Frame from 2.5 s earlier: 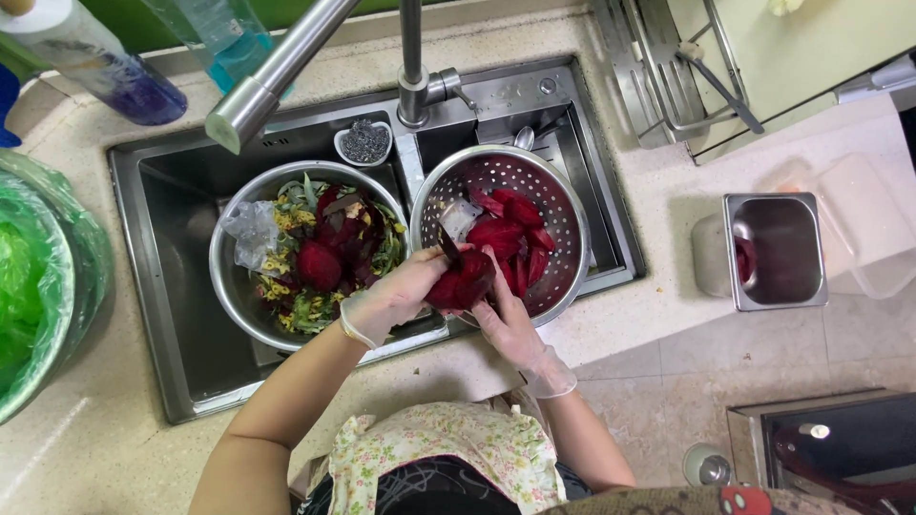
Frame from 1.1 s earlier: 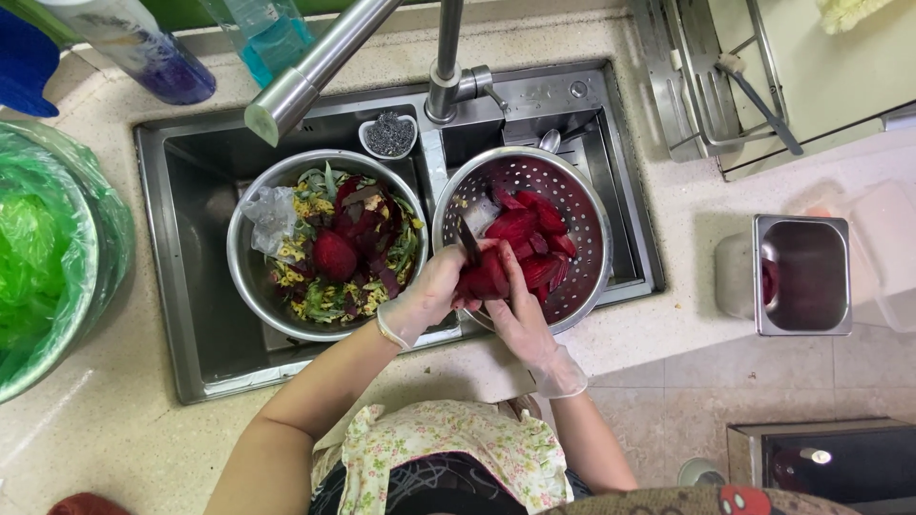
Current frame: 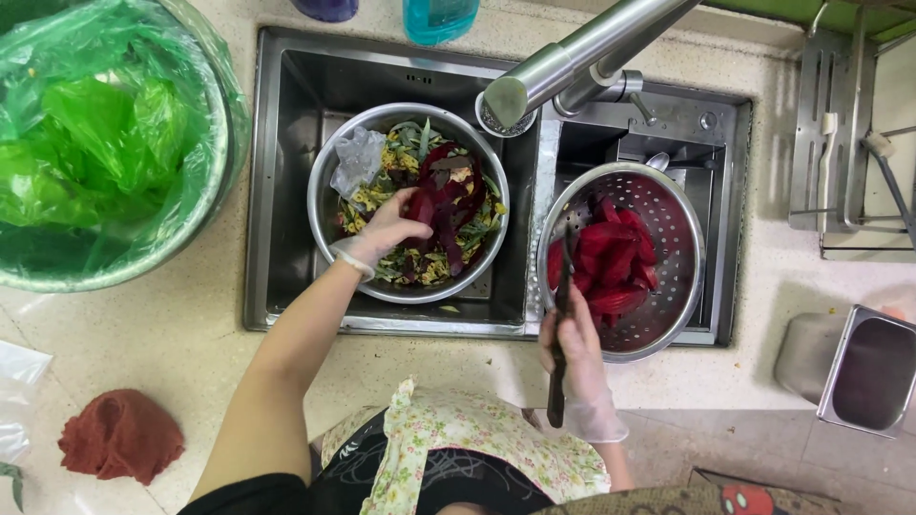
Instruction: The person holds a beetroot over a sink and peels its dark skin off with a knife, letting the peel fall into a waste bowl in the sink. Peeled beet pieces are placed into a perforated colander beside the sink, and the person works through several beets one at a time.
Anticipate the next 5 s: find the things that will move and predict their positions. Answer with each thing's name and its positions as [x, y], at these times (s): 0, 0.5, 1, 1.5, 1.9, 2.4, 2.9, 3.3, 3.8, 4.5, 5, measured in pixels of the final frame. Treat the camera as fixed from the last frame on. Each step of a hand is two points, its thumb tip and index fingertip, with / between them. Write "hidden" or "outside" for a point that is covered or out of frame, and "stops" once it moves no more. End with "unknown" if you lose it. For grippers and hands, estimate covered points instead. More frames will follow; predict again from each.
dark-bladed kitchen knife: [561, 318] [444, 273] [422, 276] [403, 266] [412, 225] [475, 252] [400, 266] [401, 226] [399, 226] [459, 258] [402, 264]
whole beetroot: [422, 209] [384, 271] [396, 224] [388, 230] [367, 232] [378, 227] [390, 223] [385, 240] [385, 252] [379, 255] [381, 273]
left hand: [429, 232]/[414, 190] [410, 293]/[433, 231] [395, 215]/[409, 208] [398, 232]/[358, 205] [395, 233]/[348, 213] [384, 224]/[358, 205] [388, 229]/[368, 216] [395, 240]/[367, 215] [388, 243]/[381, 223] [379, 242]/[395, 223] [378, 254]/[394, 237]
right hand: [565, 319]/[566, 280] [458, 316]/[467, 249] [428, 314]/[456, 245] [420, 302]/[451, 239] [419, 267]/[445, 223] [486, 238]/[460, 219] [420, 297]/[446, 226] [418, 272]/[442, 212] [421, 273]/[430, 218] [467, 242]/[437, 232] [421, 298]/[434, 238]

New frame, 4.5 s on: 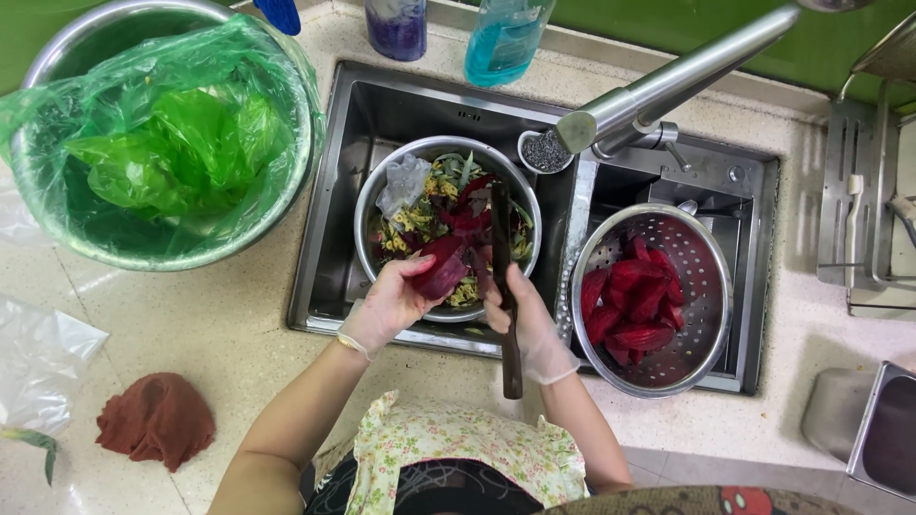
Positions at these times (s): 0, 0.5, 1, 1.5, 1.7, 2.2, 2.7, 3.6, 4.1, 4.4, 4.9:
dark-bladed kitchen knife: [505, 279] [455, 278] [465, 250] [471, 279] [450, 289] [501, 279] [503, 294] [505, 309] [574, 330] [638, 365] [669, 382]
whole beetroot: [438, 267] [437, 284] [438, 275] [435, 280] [441, 276] [444, 271] [447, 236] [434, 230] [547, 275] [596, 336] [624, 297]
left hand: [431, 259]/[444, 244] [427, 269]/[443, 255] [430, 267]/[451, 253] [430, 250]/[443, 247] [433, 252]/[445, 253] [435, 252]/[445, 253] [435, 235]/[428, 193] [416, 220]/[407, 191] [538, 251]/[548, 229] [610, 308]/[619, 309] [622, 285]/[633, 252]
right hand: [516, 264]/[485, 254] [470, 311]/[485, 258] [485, 290]/[484, 261] [482, 321]/[493, 259] [468, 323]/[479, 263] [526, 288]/[500, 262] [498, 308]/[501, 264] [512, 305]/[499, 264] [571, 358]/[591, 310] [656, 363]/[651, 315] [684, 395]/[663, 339]

